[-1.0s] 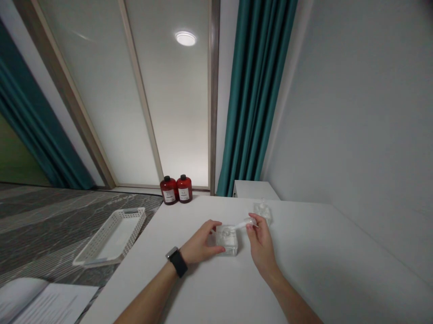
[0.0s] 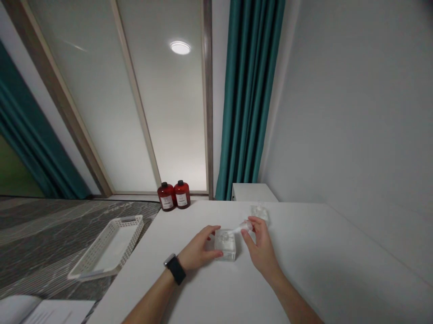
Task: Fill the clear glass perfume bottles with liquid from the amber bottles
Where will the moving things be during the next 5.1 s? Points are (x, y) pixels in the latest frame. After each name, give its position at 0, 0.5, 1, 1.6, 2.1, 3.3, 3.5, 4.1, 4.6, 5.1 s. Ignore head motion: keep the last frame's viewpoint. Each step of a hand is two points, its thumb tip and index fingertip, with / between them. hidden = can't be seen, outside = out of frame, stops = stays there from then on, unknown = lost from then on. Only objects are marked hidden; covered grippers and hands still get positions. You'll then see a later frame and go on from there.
amber bottle with white label: (182, 195) (182, 195) (182, 195) (182, 195) (182, 195) (183, 197) (184, 196) (194, 232) (197, 228) (192, 223)
black screw cap: (181, 183) (181, 183) (181, 183) (181, 183) (181, 183) hidden hidden (193, 215) (200, 219) (203, 221)
left hand: (221, 254)/(222, 229) (220, 254)/(222, 230) (220, 254)/(222, 230) (220, 254)/(222, 230) (220, 253)/(222, 230) (190, 184)/(189, 179) (192, 190)/(192, 185) (198, 225)/(199, 207) (204, 238)/(199, 215) (194, 230)/(190, 210)
right hand: (243, 228)/(248, 220) (244, 228)/(250, 225) (246, 228)/(251, 226) (244, 231)/(246, 225) (246, 232)/(249, 232) (242, 236)/(239, 227) (246, 235)/(241, 228) (245, 235)/(241, 229) (233, 232)/(227, 226) (198, 206)/(197, 198)

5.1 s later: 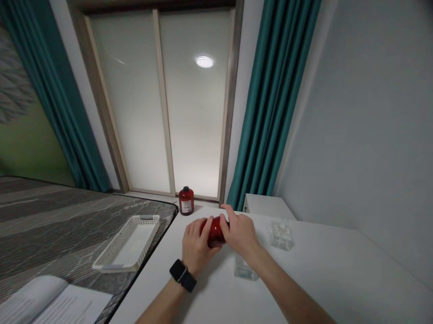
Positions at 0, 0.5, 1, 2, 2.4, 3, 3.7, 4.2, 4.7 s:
amber bottle with white label: (216, 232) (223, 240) (221, 239) (223, 241) (224, 242) (224, 244) (211, 236) (209, 238) (212, 240)
black screw cap: (229, 232) (236, 236) (233, 234) (237, 237) (236, 240) (237, 242) (274, 264) (275, 270) hidden
left hand: (214, 239)/(213, 219) (225, 250)/(223, 224) (226, 247)/(220, 222) (226, 249)/(222, 224) (227, 251)/(224, 225) (228, 255)/(225, 227) (211, 225)/(209, 220) (198, 220)/(210, 227) (206, 221)/(213, 228)
right hand: (222, 216)/(220, 207) (230, 230)/(223, 222) (236, 241)/(228, 234) (236, 242)/(229, 235) (244, 247)/(229, 245) (240, 245)/(231, 243) (271, 263)/(277, 270) (275, 272)/(266, 262) (258, 271)/(254, 247)

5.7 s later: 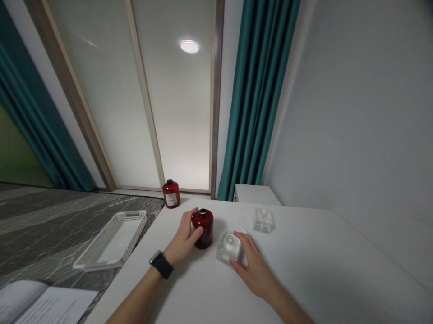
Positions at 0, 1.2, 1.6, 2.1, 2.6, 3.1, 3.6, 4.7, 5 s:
clear square glass perfume bottle: (229, 248) (230, 250) (230, 254) (238, 251) (238, 253) (240, 253) (240, 253) (239, 248) (237, 245)
amber bottle with white label: (202, 229) (206, 240) (209, 240) (209, 238) (211, 246) (214, 246) (213, 246) stops
left hand: (201, 225)/(197, 209) (214, 247)/(206, 219) (221, 249)/(211, 221) (216, 252)/(212, 219) (220, 268)/(220, 231) (222, 266)/(221, 225) (220, 265)/(220, 232) (222, 260)/(218, 229) (221, 257)/(217, 227)
right hand: (236, 259)/(233, 234) (232, 263)/(235, 231) (227, 266)/(232, 235) (234, 261)/(243, 232) (236, 266)/(242, 229) (235, 265)/(243, 227) (237, 266)/(242, 227) (237, 258)/(239, 224) (236, 255)/(236, 220)

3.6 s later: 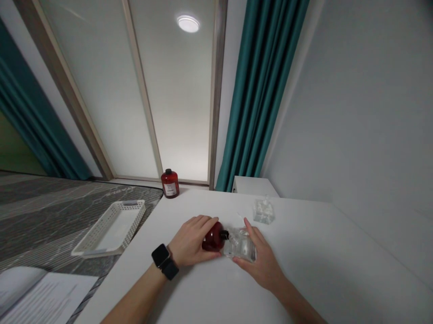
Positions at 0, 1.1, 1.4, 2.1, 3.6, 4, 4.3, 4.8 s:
clear square glass perfume bottle: (241, 244) (241, 239) (240, 236) (239, 233) (238, 230) stops
left hand: (220, 255)/(220, 223) (222, 250)/(218, 220) (221, 248)/(217, 218) (221, 246)/(215, 216) stops
right hand: (237, 256)/(243, 218) (237, 248)/(240, 215) (236, 246)/(237, 211) (236, 243)/(234, 207) (235, 240)/(230, 204) stops

